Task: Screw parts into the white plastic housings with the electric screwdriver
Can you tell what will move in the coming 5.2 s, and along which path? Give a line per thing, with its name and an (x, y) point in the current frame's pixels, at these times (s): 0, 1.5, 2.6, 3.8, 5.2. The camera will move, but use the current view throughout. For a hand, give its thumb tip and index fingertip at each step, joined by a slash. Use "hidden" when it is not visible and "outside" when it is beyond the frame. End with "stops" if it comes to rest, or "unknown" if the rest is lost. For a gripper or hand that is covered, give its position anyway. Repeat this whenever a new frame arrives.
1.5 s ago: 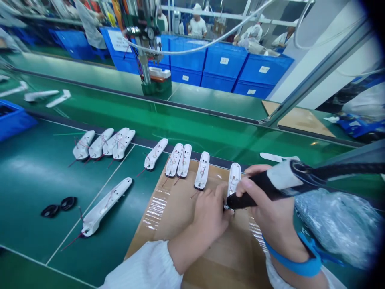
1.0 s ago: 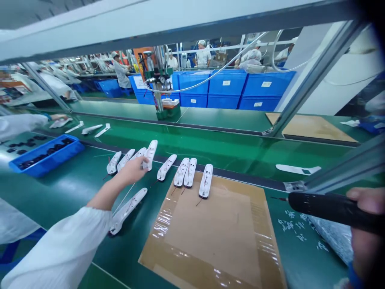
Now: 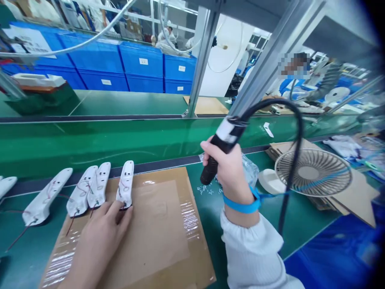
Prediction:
black electric screwdriver: (221, 146) (181, 168) (176, 187) (168, 180) (196, 166)
white plastic housing with wires: (125, 184) (158, 187) (164, 185) (163, 185) (159, 186)
left hand: (127, 206)/(124, 212) (164, 211)/(166, 219) (163, 212)/(162, 191) (162, 211)/(161, 197) (168, 211)/(169, 210)
right hand: (198, 142)/(206, 148) (161, 168)/(167, 173) (153, 188)/(159, 188) (146, 191)/(156, 187) (181, 164)/(185, 168)

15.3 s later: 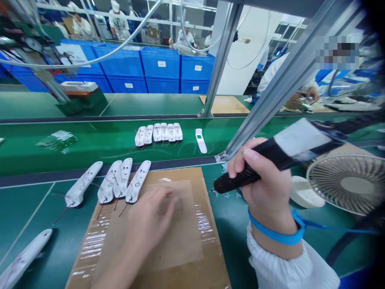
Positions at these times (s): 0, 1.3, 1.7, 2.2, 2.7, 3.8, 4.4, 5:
black electric screwdriver: (274, 157) (217, 193) (200, 191) (195, 184) (194, 181) (201, 171) (181, 200) (183, 203)
white plastic housing with wires: (138, 181) (185, 185) (186, 184) (185, 184) (185, 183) (180, 184) stops
left hand: (168, 197)/(170, 194) (176, 209)/(175, 214) (178, 211)/(175, 212) (179, 210)/(176, 213) (179, 210)/(176, 213) (180, 210)/(181, 213) (182, 211)/(188, 210) (178, 208)/(176, 186)
right hand: (240, 150)/(244, 154) (179, 193)/(189, 191) (173, 191)/(182, 189) (171, 187)/(177, 188) (171, 185)/(178, 186) (182, 174)/(189, 174) (159, 200)/(170, 199) (156, 198)/(166, 198)

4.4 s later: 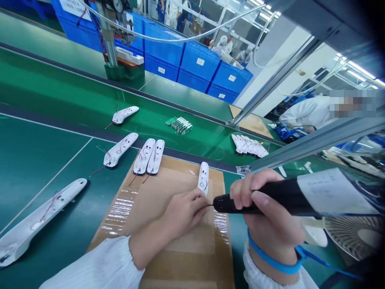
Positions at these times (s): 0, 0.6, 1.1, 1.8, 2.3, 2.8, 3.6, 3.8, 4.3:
black electric screwdriver: (286, 197) (278, 200) (239, 184) (232, 175) (281, 178) (342, 182) (281, 171) (278, 171) (284, 172)
white plastic housing with wires: (203, 180) (204, 180) (199, 176) (196, 172) (146, 149) hidden hidden hidden hidden
white plastic housing with wires: (125, 115) (125, 115) (125, 115) (125, 115) (125, 115) (125, 115) (238, 159) (226, 175) (211, 177)
left hand: (206, 205)/(209, 206) (196, 201)/(200, 180) (195, 202)/(200, 185) (196, 202)/(199, 190) (141, 175)/(143, 163) unknown
right hand: (254, 190)/(254, 192) (237, 186)/(242, 190) (212, 180)/(215, 181) (205, 173)/(211, 177) unknown

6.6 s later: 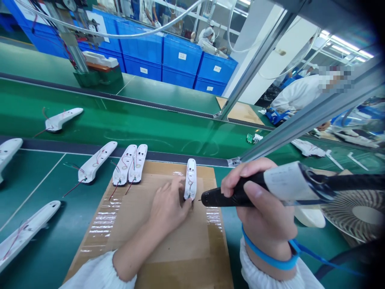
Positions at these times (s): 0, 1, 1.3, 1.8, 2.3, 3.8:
black electric screwdriver: (265, 188) (222, 182) (222, 180) (249, 187) (285, 187) (256, 194)
white plastic housing with wires: (191, 180) (182, 179) (181, 178) (196, 179) (205, 180) (181, 181)
left hand: (185, 198)/(186, 181) (184, 203)/(187, 190) (185, 203)/(187, 191) (184, 199)/(185, 188) (184, 195)/(183, 182) (187, 200)/(187, 187)
right hand: (241, 178)/(244, 177) (203, 177)/(209, 177) (201, 175)/(210, 175) (224, 181)/(234, 176) (271, 173)/(281, 176) (229, 185)/(239, 183)

